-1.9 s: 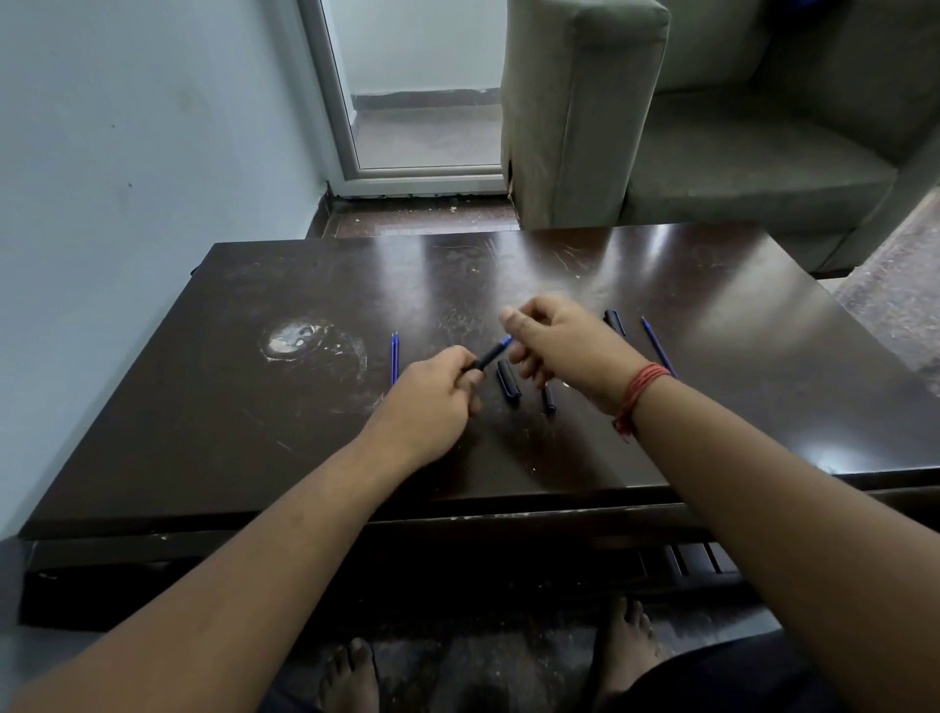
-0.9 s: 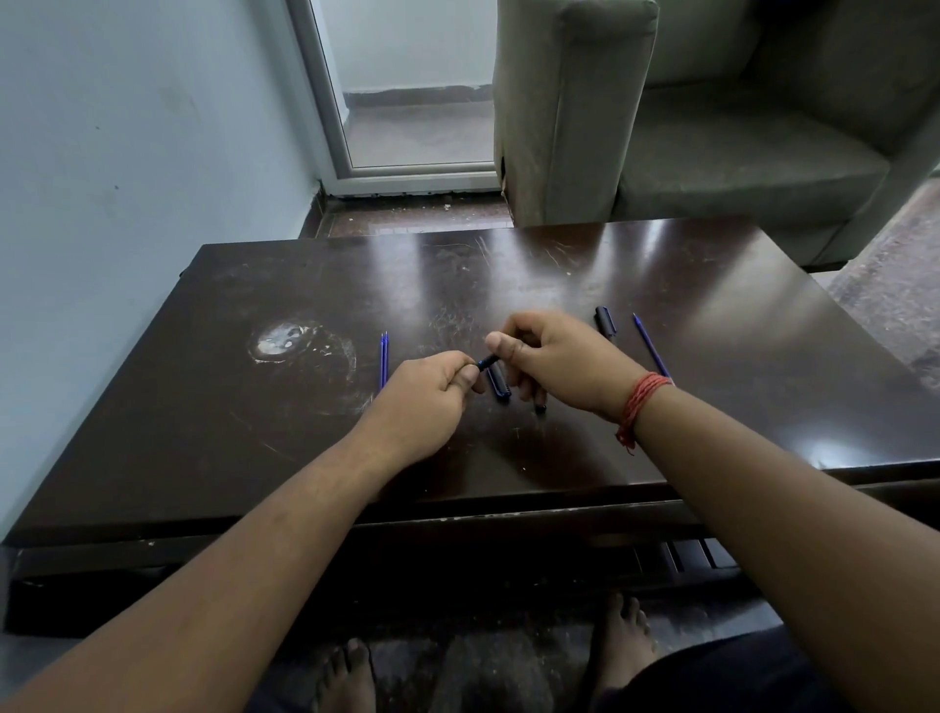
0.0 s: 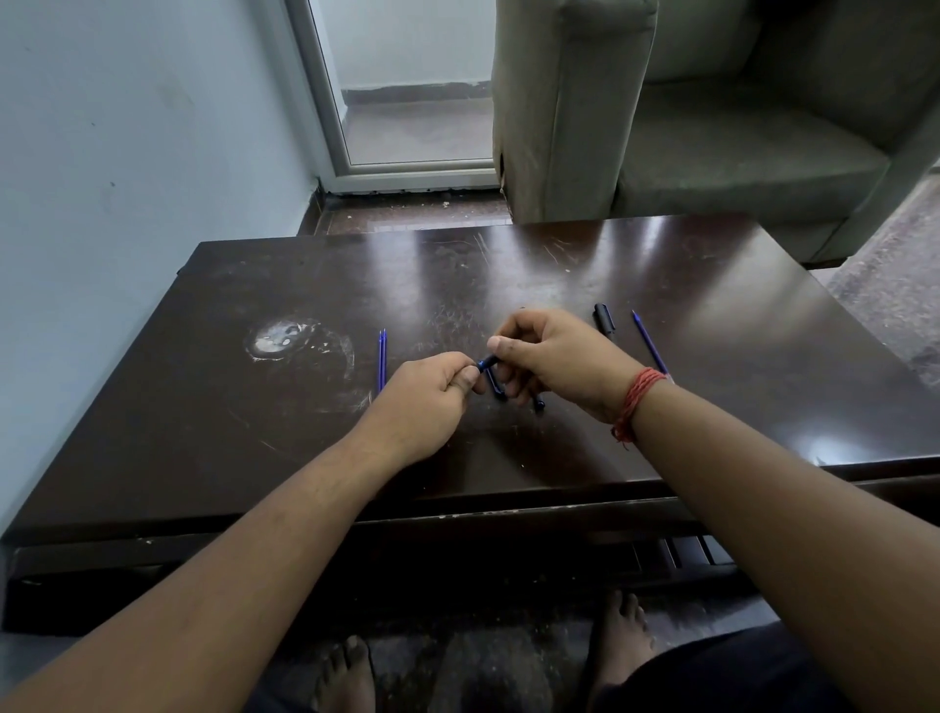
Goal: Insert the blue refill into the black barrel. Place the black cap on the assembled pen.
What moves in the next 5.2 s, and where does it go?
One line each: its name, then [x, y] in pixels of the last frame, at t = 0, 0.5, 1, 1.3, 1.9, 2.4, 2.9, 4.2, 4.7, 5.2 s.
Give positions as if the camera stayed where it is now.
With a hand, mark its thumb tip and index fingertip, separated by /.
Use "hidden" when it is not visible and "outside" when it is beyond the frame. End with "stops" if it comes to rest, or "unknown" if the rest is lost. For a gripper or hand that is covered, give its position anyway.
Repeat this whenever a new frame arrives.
black pen barrel: [468, 372] [468, 371] [464, 367] [459, 361] [453, 356] [451, 354] [467, 355] [457, 369] stops
black and blue pen tip section: [489, 362] [492, 356] [501, 346] [527, 316] [543, 339] hidden hidden [523, 376] stops
blue pen refill: hidden hidden [480, 356] [482, 345] [475, 336] [472, 335] [493, 334] [679, 352] [663, 355] [665, 352]
left hand: [469, 364]/[481, 391] [467, 364]/[483, 383] [465, 361]/[486, 364] [455, 356]/[479, 363] [445, 351]/[468, 357] [444, 348]/[468, 355] [466, 357]/[487, 356] [465, 360]/[470, 382] stops
right hand: [493, 345]/[493, 355] [498, 358]/[489, 354] [508, 338]/[499, 338] [533, 313]/[535, 313] [549, 332]/[556, 337] [499, 348]/[514, 349] [479, 336]/[481, 346] [655, 322]/[665, 328] [644, 316]/[656, 323] [649, 322]/[657, 326]

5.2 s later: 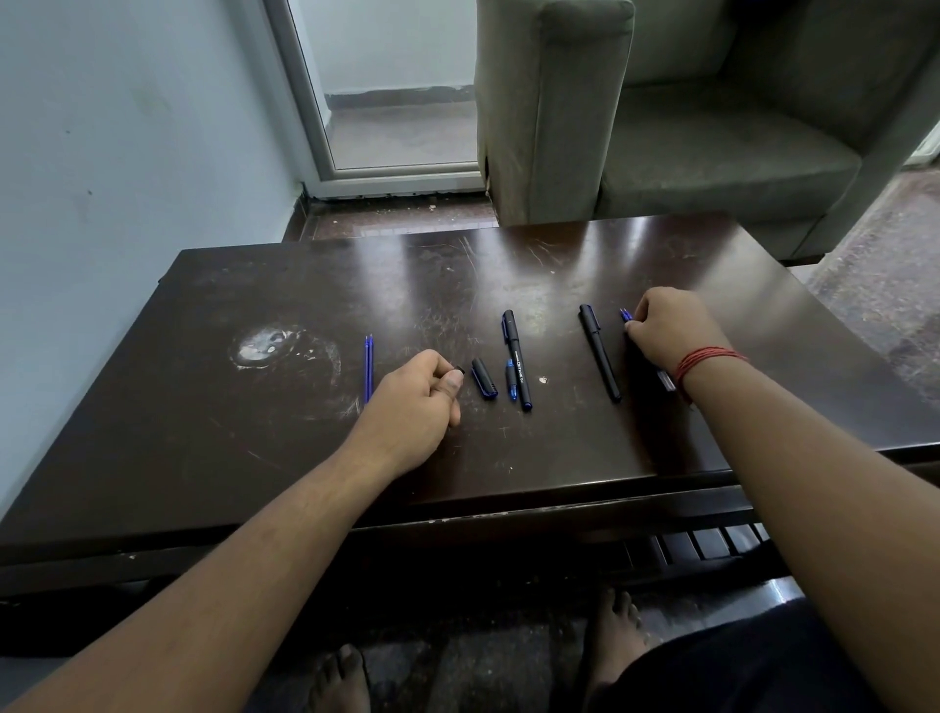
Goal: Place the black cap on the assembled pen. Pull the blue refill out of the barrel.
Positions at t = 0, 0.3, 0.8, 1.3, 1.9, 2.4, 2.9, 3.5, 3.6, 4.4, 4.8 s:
black pen barrel: [446, 375] [445, 374] [421, 347] [314, 327] [304, 322] [311, 329] [358, 339] [421, 350] [432, 354] stops
blue pen refill: [370, 369] [370, 369] [370, 369] [370, 369] [370, 379] [407, 401] [404, 341] [522, 299] [522, 307] [507, 309] [474, 328]
left hand: [454, 367]/[459, 389] [454, 366]/[459, 387] [422, 345]/[432, 361] [311, 328]/[325, 331] [301, 323]/[315, 322] [309, 332]/[320, 333] [359, 336]/[369, 342] [421, 354]/[432, 358] [431, 358]/[440, 361] [442, 367]/[450, 368] [440, 364]/[449, 366]
right hand: [634, 322]/[641, 326] [636, 319]/[645, 325] [560, 309]/[567, 319] [381, 358]/[394, 366] [381, 359]/[386, 360] [390, 366]/[394, 373] [401, 325]/[411, 328] [528, 295]/[530, 291] [529, 301]/[530, 295] [515, 302]/[514, 295] [475, 342]/[475, 333]

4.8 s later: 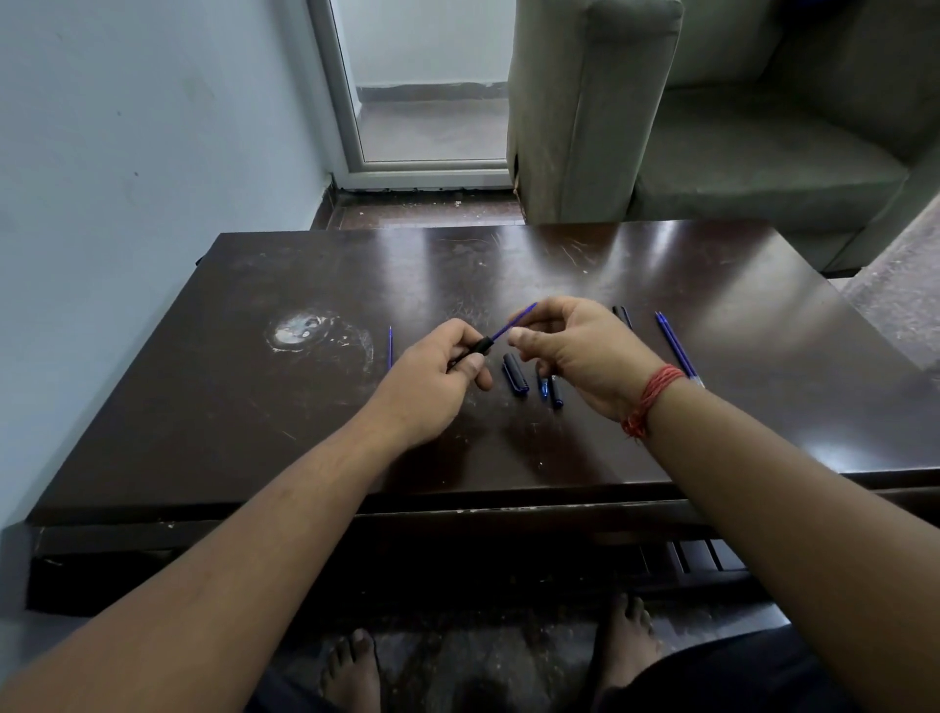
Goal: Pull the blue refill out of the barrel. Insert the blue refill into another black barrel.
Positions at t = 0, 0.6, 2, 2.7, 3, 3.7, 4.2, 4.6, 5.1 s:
black and blue pen tip section: [543, 385] [531, 368] [543, 324] [508, 352] [513, 339] [513, 350] [509, 350] [510, 352] [515, 344]
blue pen refill: [514, 322] [496, 312] [513, 347] hidden hidden hidden hidden hidden hidden
left hand: [477, 355]/[485, 358] [465, 346]/[477, 347] [479, 369]/[489, 370] [482, 371]/[495, 375] [484, 362]/[498, 365] stops
right hand: [512, 336]/[512, 327] [536, 371]/[550, 360] [549, 323]/[533, 321] [518, 344]/[512, 343] [527, 321]/[523, 321] [514, 325]/[529, 350] [518, 336]/[514, 333] [517, 336]/[520, 344] [526, 338]/[519, 324]

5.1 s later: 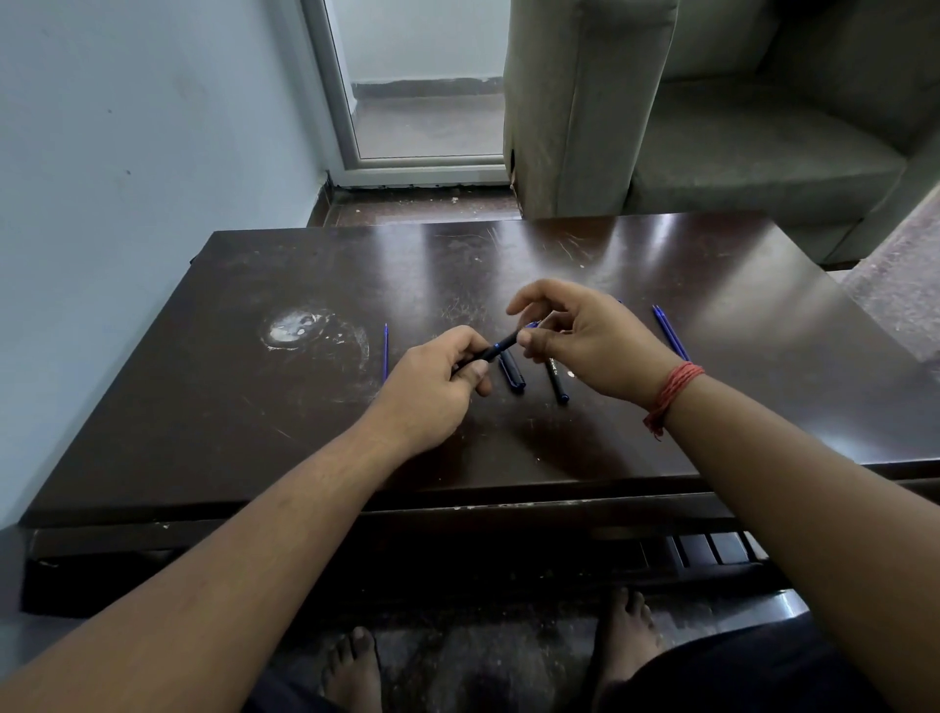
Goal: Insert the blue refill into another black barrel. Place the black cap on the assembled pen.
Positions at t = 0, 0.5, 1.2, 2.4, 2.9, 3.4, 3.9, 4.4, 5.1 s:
black pen barrel: [474, 359] [478, 363] [478, 358] [450, 343] [492, 355] [488, 356] [508, 342] [637, 348] [626, 367]
black and blue pen tip section: [511, 340] [509, 346] [506, 344] [482, 321] hidden hidden hidden hidden hidden
black pen cap: [511, 372] [511, 372] [511, 372] [544, 303] [530, 322] [505, 345] [503, 303] [597, 285] [592, 314]
left hand: [482, 363]/[495, 363] [483, 366]/[496, 368] [475, 364]/[489, 368] [450, 347]/[458, 356] [474, 361]/[483, 366] [468, 371]/[474, 376] [484, 360]/[490, 358] [483, 351]/[474, 334] [483, 355]/[476, 337]
right hand: [522, 333]/[515, 319] [524, 339]/[515, 338] [516, 321]/[519, 342] [572, 296]/[554, 293] [552, 309]/[535, 307] [512, 336]/[520, 328] [481, 332]/[504, 319] [602, 310]/[605, 307] [605, 326]/[605, 323]

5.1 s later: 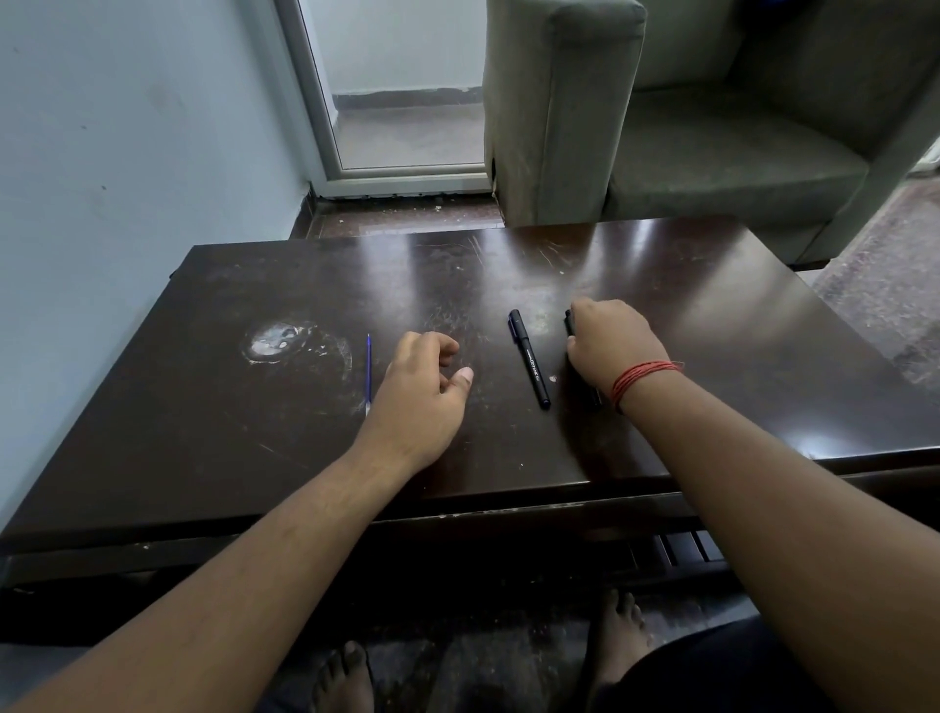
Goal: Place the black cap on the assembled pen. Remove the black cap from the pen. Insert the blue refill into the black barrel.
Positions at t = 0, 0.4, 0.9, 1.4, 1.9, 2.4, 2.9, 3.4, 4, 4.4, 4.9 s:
black pen barrel: [536, 376] [536, 376] [516, 359] [440, 364] [458, 368] [460, 366] [424, 345] [442, 363] [470, 369] [470, 354] [467, 359]
black pen cap: [517, 326] [517, 326] [503, 332] [438, 316] [497, 350] [496, 349] [551, 327] [538, 345] [523, 366] [513, 381] [513, 381]
black and blue pen tip section: hidden hidden hidden hidden hidden hidden [439, 322] [458, 339] [486, 363] [497, 332] [486, 348]
left hand: [464, 364]/[457, 345] [468, 367]/[461, 350] [466, 369]/[461, 354] [440, 342]/[462, 357] [467, 367]/[469, 375] [474, 357]/[471, 376] [426, 338]/[438, 358] [450, 361]/[457, 375] [471, 368]/[465, 375] [465, 351]/[475, 377] [464, 354]/[474, 377]
right hand: [584, 331]/[584, 328] [570, 322]/[582, 320] [514, 351]/[524, 343] [442, 376]/[455, 365] [475, 347]/[475, 359] [483, 344]/[483, 352] [553, 328]/[567, 327] [496, 346]/[514, 354] [487, 349]/[488, 367] [487, 353]/[475, 336] [490, 330]/[491, 336]

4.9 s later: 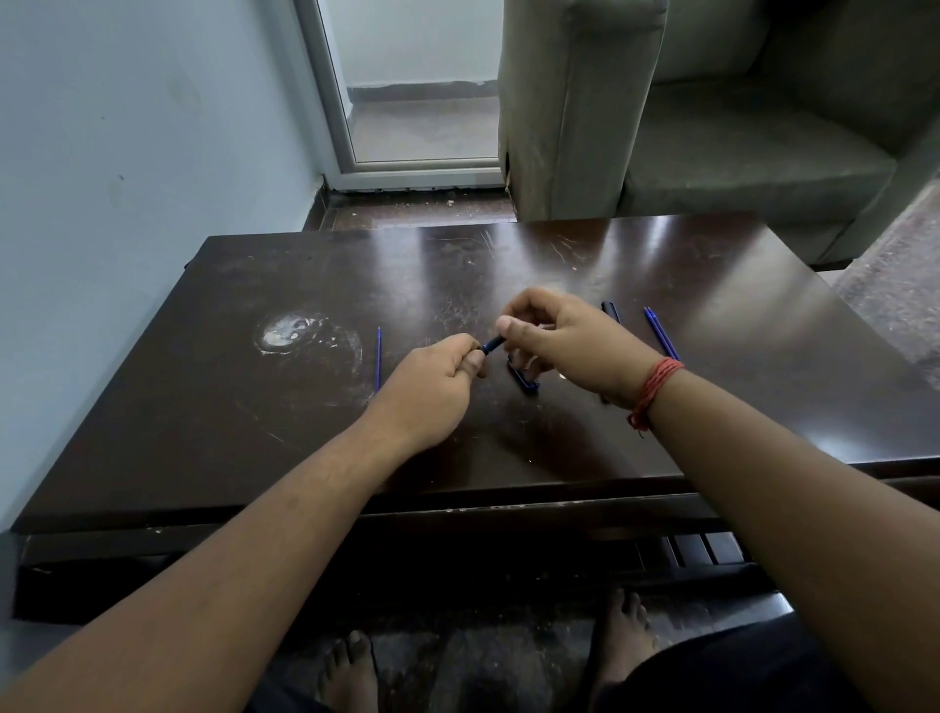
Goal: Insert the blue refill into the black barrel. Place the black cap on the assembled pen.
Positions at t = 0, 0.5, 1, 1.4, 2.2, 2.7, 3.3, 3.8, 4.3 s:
black and blue pen tip section: [496, 343] [501, 351] [503, 341] [538, 309] [552, 361] stops
thin translucent pen refill: hidden hidden hidden [492, 333] [483, 327] [498, 326] [706, 315] [685, 354] [684, 355]
right hand: [501, 325]/[502, 331] [506, 334]/[503, 347] [516, 329]/[507, 335] [551, 308]/[551, 303] [561, 290]/[571, 301] [498, 323]/[498, 329] [690, 285]/[689, 294] [667, 322]/[670, 329] [671, 316]/[671, 327]

